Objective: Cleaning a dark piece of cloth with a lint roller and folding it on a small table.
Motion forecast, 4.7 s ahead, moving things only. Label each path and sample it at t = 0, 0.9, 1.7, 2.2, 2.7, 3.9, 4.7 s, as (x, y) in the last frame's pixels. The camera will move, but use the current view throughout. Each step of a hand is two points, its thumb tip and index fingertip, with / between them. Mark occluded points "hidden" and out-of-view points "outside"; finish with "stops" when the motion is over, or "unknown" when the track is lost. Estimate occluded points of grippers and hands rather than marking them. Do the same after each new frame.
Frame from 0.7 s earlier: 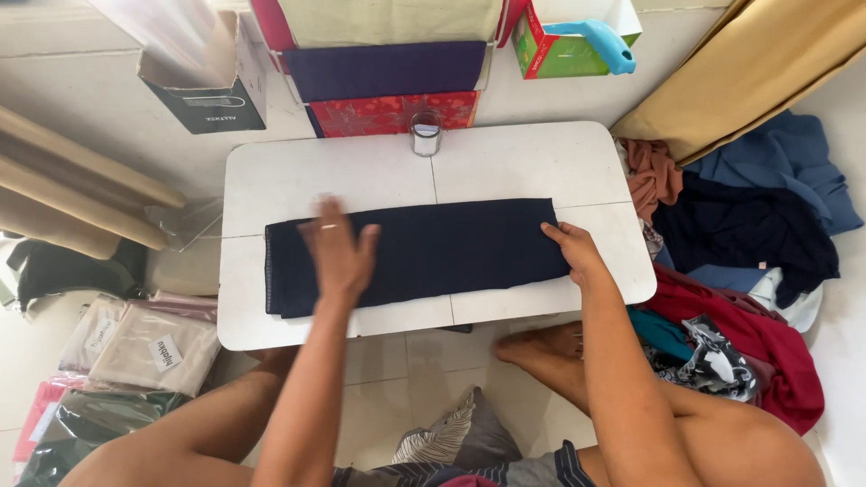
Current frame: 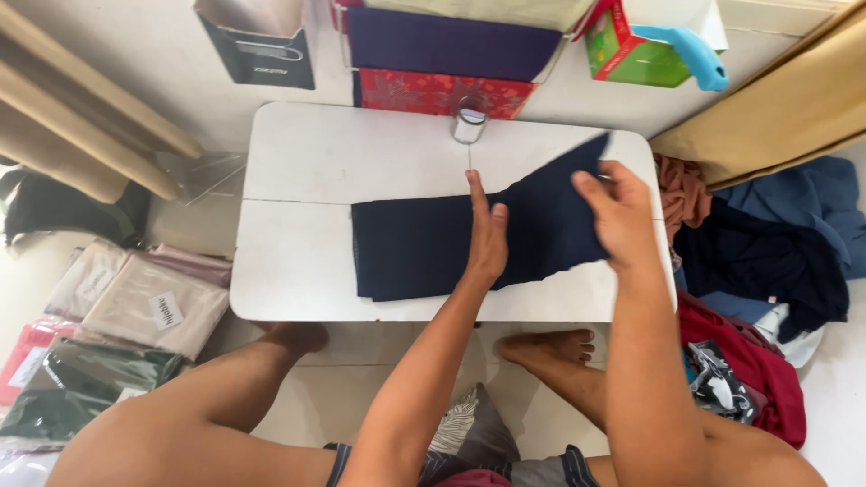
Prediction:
dark navy cloth: (467, 241) (423, 247) (494, 252) (494, 252) (494, 252) (441, 238) (445, 238)
blue-handled lint roller: (677, 45) (677, 45) (677, 45) (696, 22) outside (498, 248) (510, 239)
left hand: (493, 200)/(471, 171) (384, 224)/(355, 191) (707, 449)/(693, 397) unknown
right hand: (579, 179)/(585, 174) (462, 224)/(470, 207) (534, 132)/(544, 105) (720, 48)/outside (733, 14)/outside (526, 249)/(526, 233) (543, 233)/(528, 224)

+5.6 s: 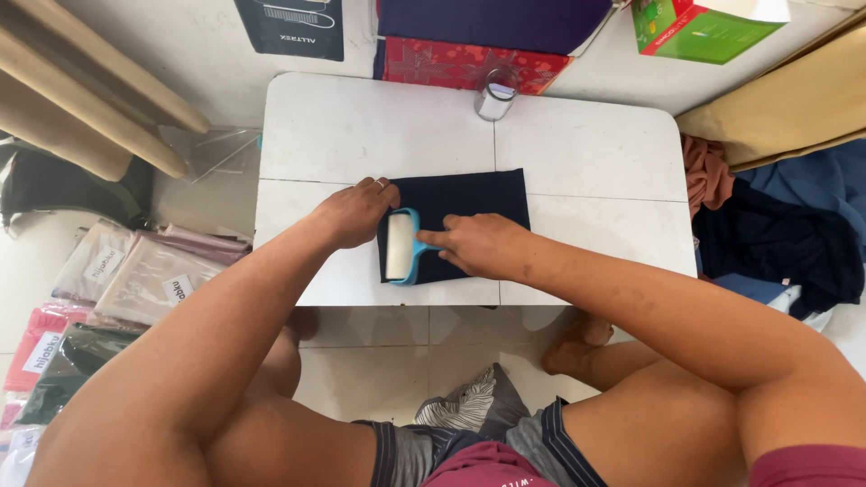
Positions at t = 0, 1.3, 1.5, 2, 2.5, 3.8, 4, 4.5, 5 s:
dark navy cloth: (453, 210) (448, 227) (449, 228) (452, 235) (448, 237) (450, 230) (448, 227) (446, 214) (443, 235)
blue-handled lint roller: (410, 246) (526, 186) (502, 186) (414, 196) (380, 202) (540, 234) (489, 238) (399, 244) outside
left hand: (369, 211)/(388, 205) (386, 248)/(386, 217) (376, 237)/(376, 214) (345, 209)/(356, 209) (344, 204)/(353, 198) (391, 269)/(388, 218) (388, 270)/(388, 215) (362, 208)/(378, 187) (396, 204)/(400, 165)
right hand: (446, 251)/(422, 237) (564, 188)/(541, 174) (540, 184)/(516, 171) (442, 188)/(420, 180) (419, 201)/(395, 187) (587, 236)/(559, 224) (533, 242)/(504, 227) (441, 250)/(414, 234) outside

